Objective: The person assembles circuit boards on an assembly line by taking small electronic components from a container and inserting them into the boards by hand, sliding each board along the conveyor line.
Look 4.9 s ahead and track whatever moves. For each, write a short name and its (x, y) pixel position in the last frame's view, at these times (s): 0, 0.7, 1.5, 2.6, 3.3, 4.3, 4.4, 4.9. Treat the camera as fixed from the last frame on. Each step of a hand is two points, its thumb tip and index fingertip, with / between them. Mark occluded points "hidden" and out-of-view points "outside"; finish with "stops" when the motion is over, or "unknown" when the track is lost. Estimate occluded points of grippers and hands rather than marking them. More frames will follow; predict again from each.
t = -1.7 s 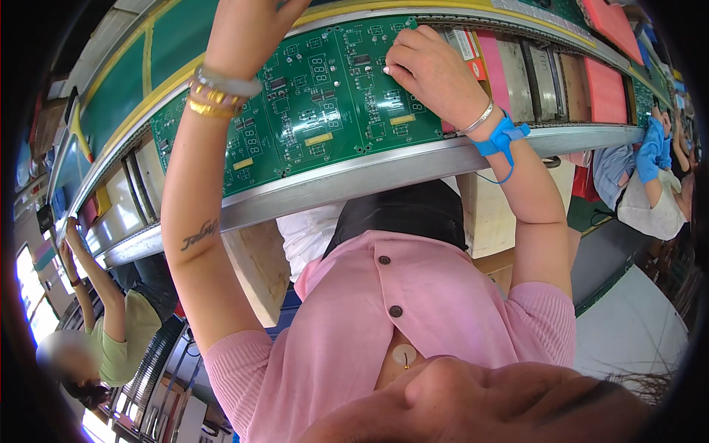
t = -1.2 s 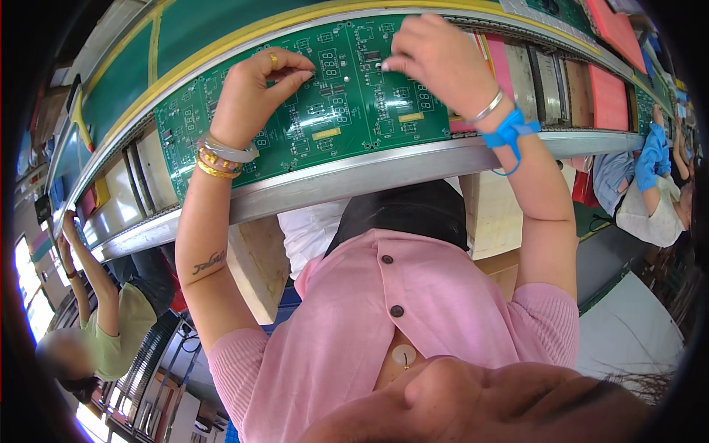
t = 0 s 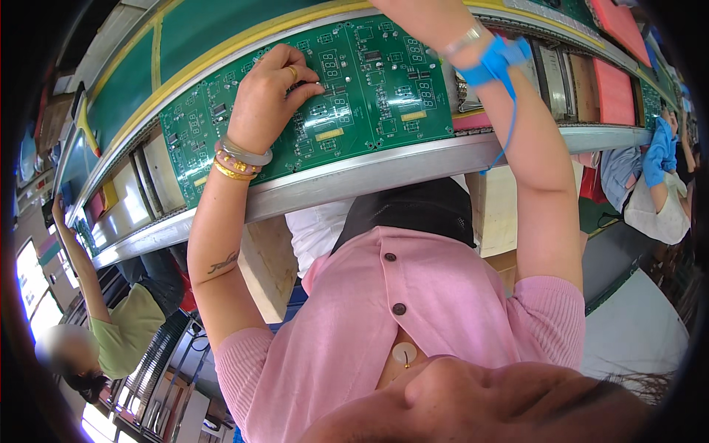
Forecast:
left hand: (322, 85)/(315, 76) outside (300, 55)/(302, 45) (293, 76)/(297, 66) (309, 81)/(299, 76) outside outside outside
right hand: outside (414, 64)/(413, 59) (410, 67)/(416, 60) (409, 61)/(415, 53) outside (421, 100)/(419, 93) (418, 102)/(416, 95) (408, 101)/(411, 95)

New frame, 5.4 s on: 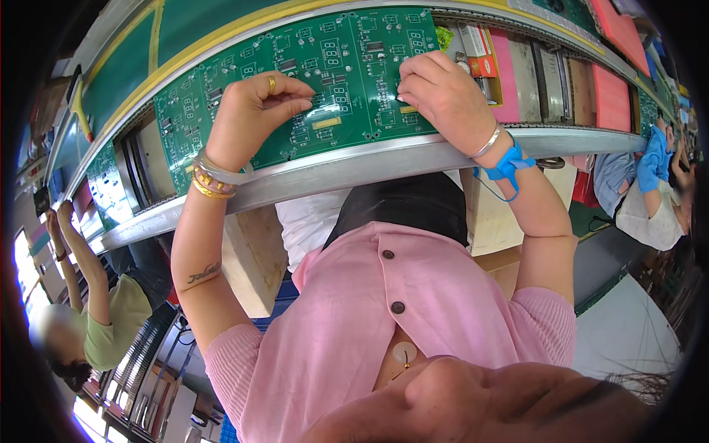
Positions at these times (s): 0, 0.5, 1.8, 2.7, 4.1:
left hand: (302, 104)/(308, 92) (305, 112)/(309, 103) outside outside (307, 112)/(310, 100)
right hand: (405, 101)/(409, 93) outside (428, 87)/(429, 81) (426, 96)/(421, 87) outside

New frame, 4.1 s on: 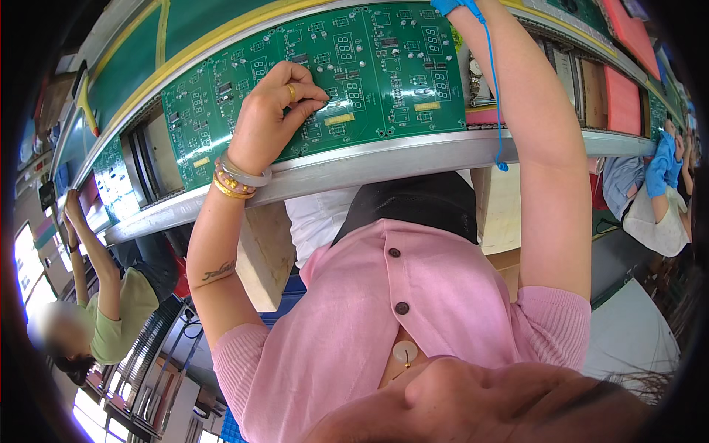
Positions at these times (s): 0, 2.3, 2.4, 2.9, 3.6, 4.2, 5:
left hand: (319, 106)/(323, 95) outside outside (317, 141)/(322, 131) (340, 138)/(339, 128) (340, 140)/(340, 135) (344, 130)/(335, 126)
right hand: outside (443, 136)/(446, 133) (444, 133)/(446, 131) (447, 131)/(444, 128) outside outside outside

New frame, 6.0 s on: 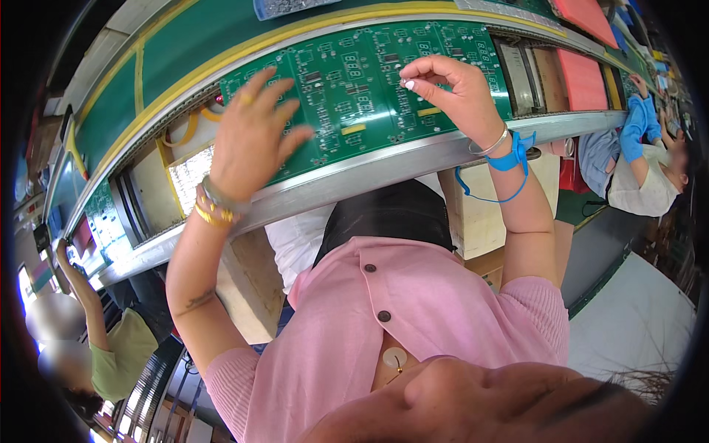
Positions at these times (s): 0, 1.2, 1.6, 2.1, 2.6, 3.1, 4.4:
left hand: (304, 124)/(291, 97) (291, 5)/(295, 3) (286, 91)/(287, 82) (298, 85)/(293, 78) (298, 86)/(294, 80) outside (284, 103)/(285, 94)
right hand: (410, 84)/(404, 74) (367, 38)/(368, 35) outside outside (355, 28)/(356, 20) (394, 77)/(394, 71) (342, 31)/(349, 22)

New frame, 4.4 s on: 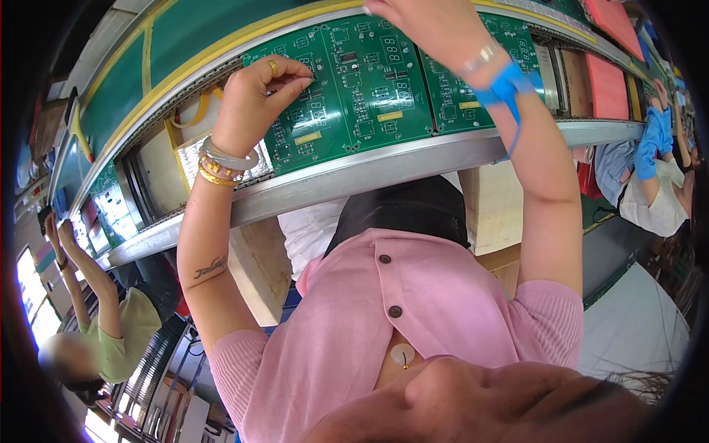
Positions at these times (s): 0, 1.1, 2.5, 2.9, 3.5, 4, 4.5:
left hand: (305, 84)/(307, 74) (333, 82)/(325, 71) (320, 8)/(320, 2) (305, 71)/(311, 58) (295, 86)/(292, 77) (303, 72)/(303, 61) outside
right hand: (373, 13)/(381, 4) outside (385, 70)/(377, 62) outside outside (398, 39)/(396, 30) (396, 63)/(393, 55)

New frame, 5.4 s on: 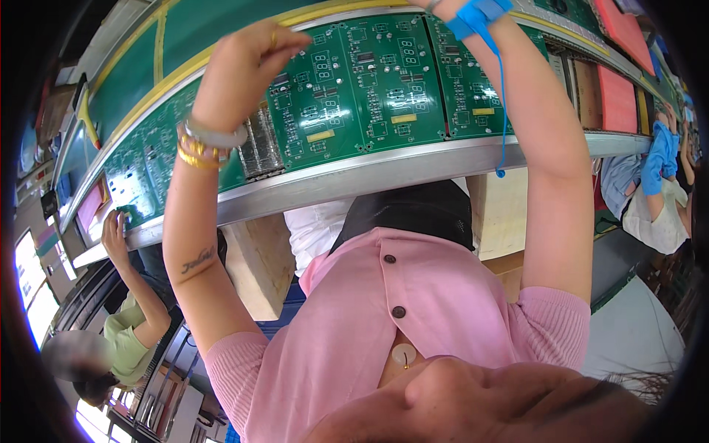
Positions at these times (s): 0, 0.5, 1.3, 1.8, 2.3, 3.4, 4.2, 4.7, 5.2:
green circuit board panel: (498, 76) (498, 76) (498, 76) (536, 85) (592, 93) stops
green circuit board panel: (353, 87) (353, 87) (353, 87) (400, 81) (509, 79) stops
green circuit board panel: (191, 144) (191, 144) (191, 144) (240, 116) (365, 84) stops
left hand: (289, 58)/(296, 46) (295, 87)/(292, 77) (292, 94)/(285, 80) (278, 167)/(248, 123) outside (388, 36)/(395, 38) outside outside (326, 71)/(331, 60)
right hand: outside outside outside (402, 28)/(395, 16) (451, 51)/(448, 44) (406, 43)/(408, 29) (439, 69)/(445, 66) (433, 62)/(439, 56) outside

